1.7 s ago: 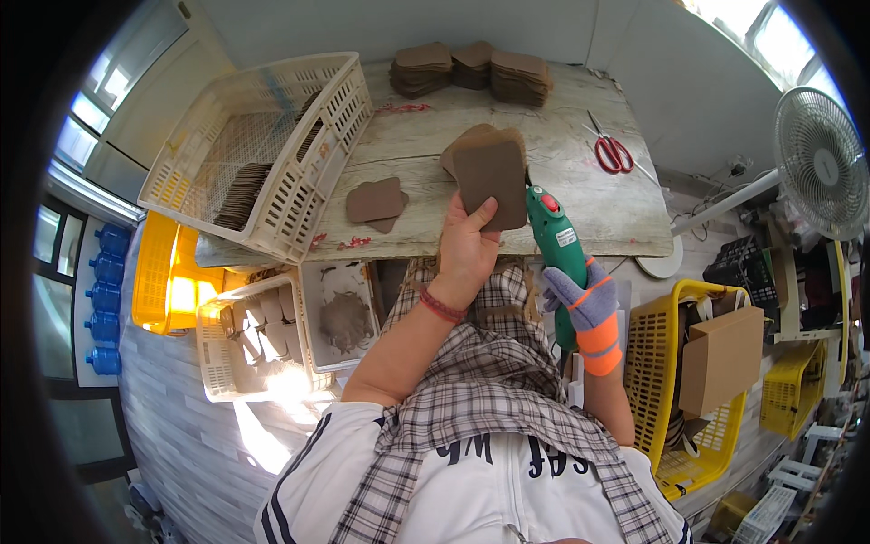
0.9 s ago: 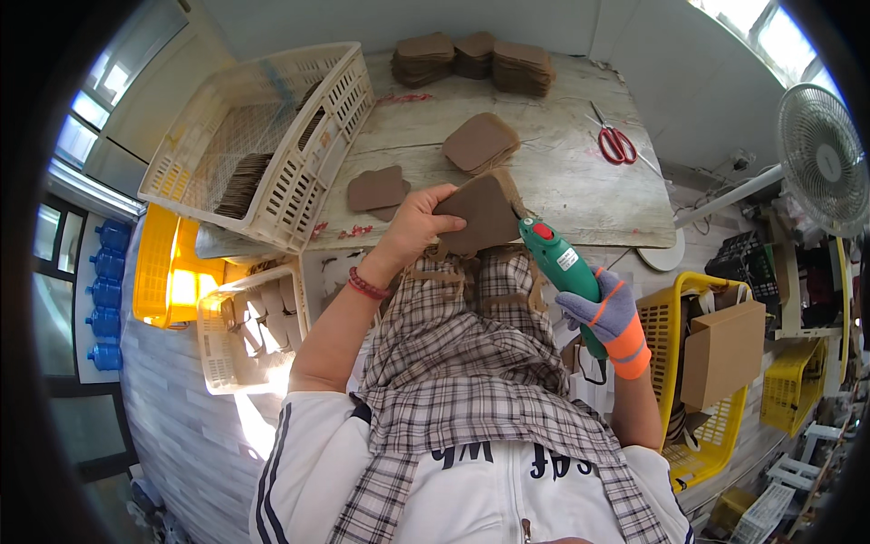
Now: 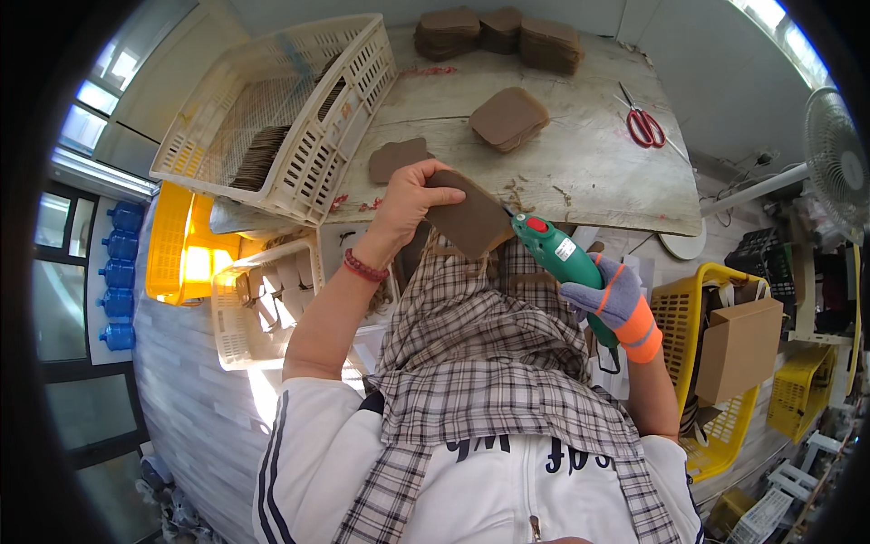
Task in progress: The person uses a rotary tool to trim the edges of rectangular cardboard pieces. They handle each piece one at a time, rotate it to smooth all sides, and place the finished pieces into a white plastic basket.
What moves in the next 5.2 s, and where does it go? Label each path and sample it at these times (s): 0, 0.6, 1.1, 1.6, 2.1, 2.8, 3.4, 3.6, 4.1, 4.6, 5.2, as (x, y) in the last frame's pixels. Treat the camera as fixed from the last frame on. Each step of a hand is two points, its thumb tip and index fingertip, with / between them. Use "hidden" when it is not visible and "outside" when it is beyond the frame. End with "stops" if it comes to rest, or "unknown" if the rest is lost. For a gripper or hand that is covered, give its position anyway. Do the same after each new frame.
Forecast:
green electric cutter: (564, 258) (540, 246) (577, 257) (576, 253) (584, 218) (593, 216) (605, 223) (600, 245) (580, 243) (564, 254) (551, 255)
brown rectangular cardboard piece: (469, 214) (470, 248) (395, 159) stops
brown rectangular cardboard piece: (508, 116) (508, 116) (508, 116) (520, 105) (501, 100) (526, 131) (528, 171) (516, 182) (501, 218) (469, 209) (480, 236)
left hand: (461, 195)/(459, 180) (469, 223)/(482, 186) (462, 127)/(450, 104) (498, 128)/(479, 113) (496, 124)/(491, 114) (525, 152)/(519, 135) (513, 188)/(515, 166) (495, 193)/(502, 170) (484, 223)/(496, 202) (461, 194)/(459, 177) (481, 228)/(487, 212)
right hand: (563, 291)/(569, 275) (540, 273)/(547, 255) (572, 277)/(578, 273) (569, 271)/(575, 267) (575, 240)/(582, 236) (581, 239)/(586, 235) (596, 248)/(600, 240) (595, 273)/(601, 260) (576, 271)/(580, 259) (565, 285)/(570, 270) (550, 282)/(558, 265)

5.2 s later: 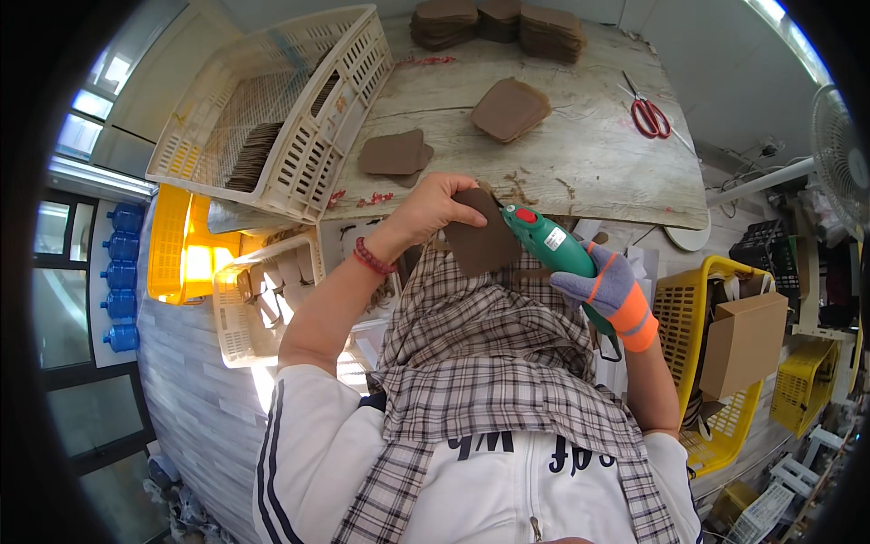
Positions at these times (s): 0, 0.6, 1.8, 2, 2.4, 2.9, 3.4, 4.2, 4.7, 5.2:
green electric cutter: (556, 250) (579, 246) (585, 220) (586, 215) (590, 212) (598, 209) (609, 223) (580, 239) (567, 249) (550, 244)
brown rectangular cardboard piece: (481, 233) (391, 153) stops
brown rectangular cardboard piece: (510, 109) (510, 109) (491, 105) (497, 108) (507, 118) (524, 147) (524, 173) (494, 215) (469, 202) (481, 230)
left hand: (482, 223)/(488, 206) (391, 131)/(376, 112) (494, 121)/(485, 108) (501, 126)/(490, 113) (511, 136)/(501, 119) (531, 168)/(527, 145) (515, 193)/(518, 164) (478, 212)/(490, 185) (461, 186)/(462, 171) (480, 221)/(487, 205)
right hand: (554, 280)/(563, 261) (572, 268)/(578, 263) (576, 241)/(584, 238) (576, 238)/(585, 235) (580, 236)/(586, 232) (587, 233)/(592, 233) (600, 248)/(606, 243) (577, 268)/(585, 256) (566, 278)/(572, 264) (547, 272)/(555, 254)

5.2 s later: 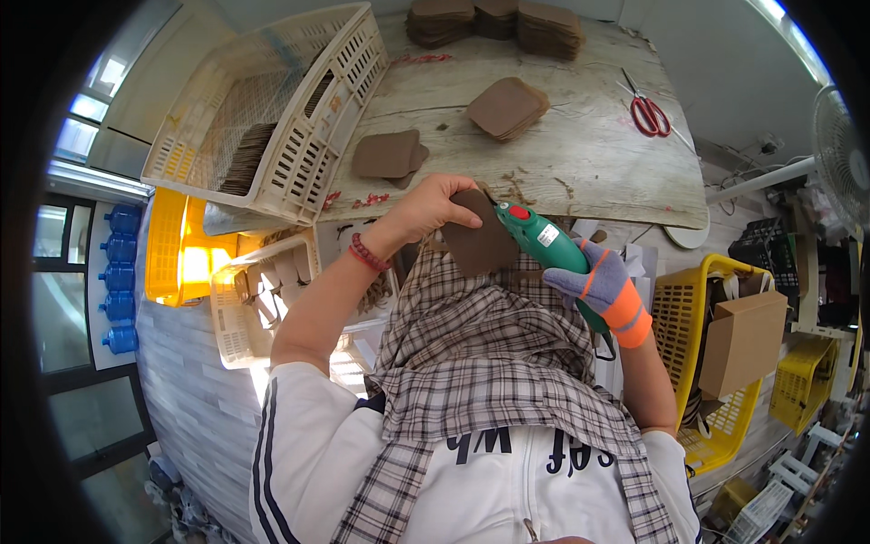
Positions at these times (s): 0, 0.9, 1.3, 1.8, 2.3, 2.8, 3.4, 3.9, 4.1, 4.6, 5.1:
green electric cutter: (549, 246) (576, 247) (577, 244) (580, 223) (592, 217) (601, 214) (609, 246) (584, 244) (583, 247) (570, 257) (557, 253)
brown rectangular cardboard piece: (478, 233) (387, 153) stops
brown rectangular cardboard piece: (506, 106) (507, 109) (510, 107) (489, 111) (510, 120) (530, 150) (516, 189) (509, 221) (491, 217) (477, 213) (490, 240)
left hand: (478, 223)/(485, 206) (491, 118)/(476, 96) (494, 113)/(478, 101) (490, 125)/(479, 113) (518, 140)/(504, 119) (539, 173)/(526, 143) (499, 205)/(512, 167) (487, 232)/(509, 204) (476, 215)/(487, 190) (470, 199)/(471, 181) (488, 233)/(507, 174)
right hand: (546, 275)/(554, 256) (567, 266)/(574, 259) (569, 263)/(575, 257) (570, 244)/(578, 240) (582, 240)/(589, 237) (591, 238)/(597, 237) (603, 274)/(609, 258) (579, 272)/(585, 257) (578, 275)/(583, 261) (570, 287)/(576, 271) (556, 281)/(562, 265)

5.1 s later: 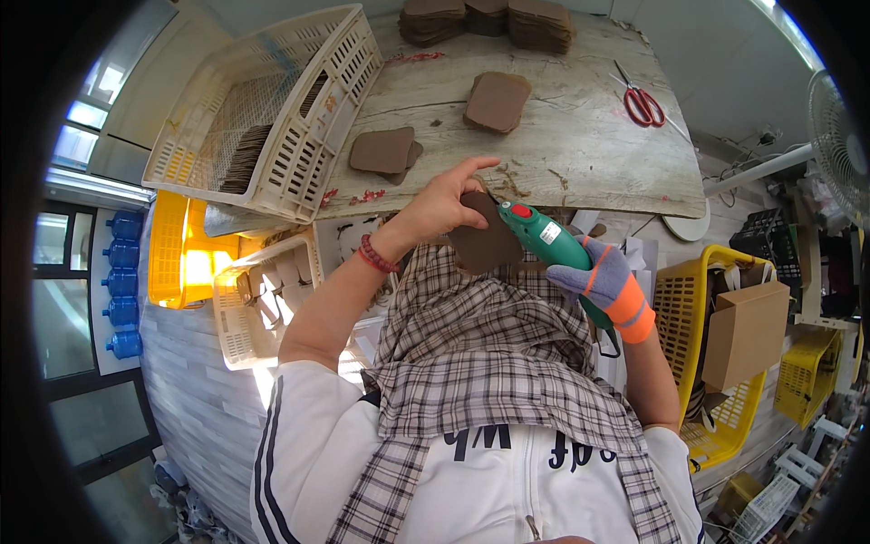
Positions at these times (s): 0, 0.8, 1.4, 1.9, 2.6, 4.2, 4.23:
green electric cutter: (552, 243) (574, 231) (579, 227) (584, 208) (597, 203) (570, 242) (568, 242)
brown rectangular cardboard piece: (484, 231) (386, 145) stops
brown rectangular cardboard piece: (498, 101) (498, 101) (506, 92) (489, 105) (521, 147) (464, 202) (464, 202)
left hand: (482, 225)/(499, 166) (486, 109)/(465, 93) (505, 113)/(483, 102) (499, 122)/(491, 111) (529, 165)/(525, 146) (450, 190)/(449, 175) (450, 189)/(449, 175)
right hand: (551, 271)/(558, 255) (570, 252)/(574, 247) (577, 248)/(582, 247) (575, 231)/(584, 228) (586, 228)/(592, 224) (568, 272)/(572, 257) (567, 273)/(571, 258)

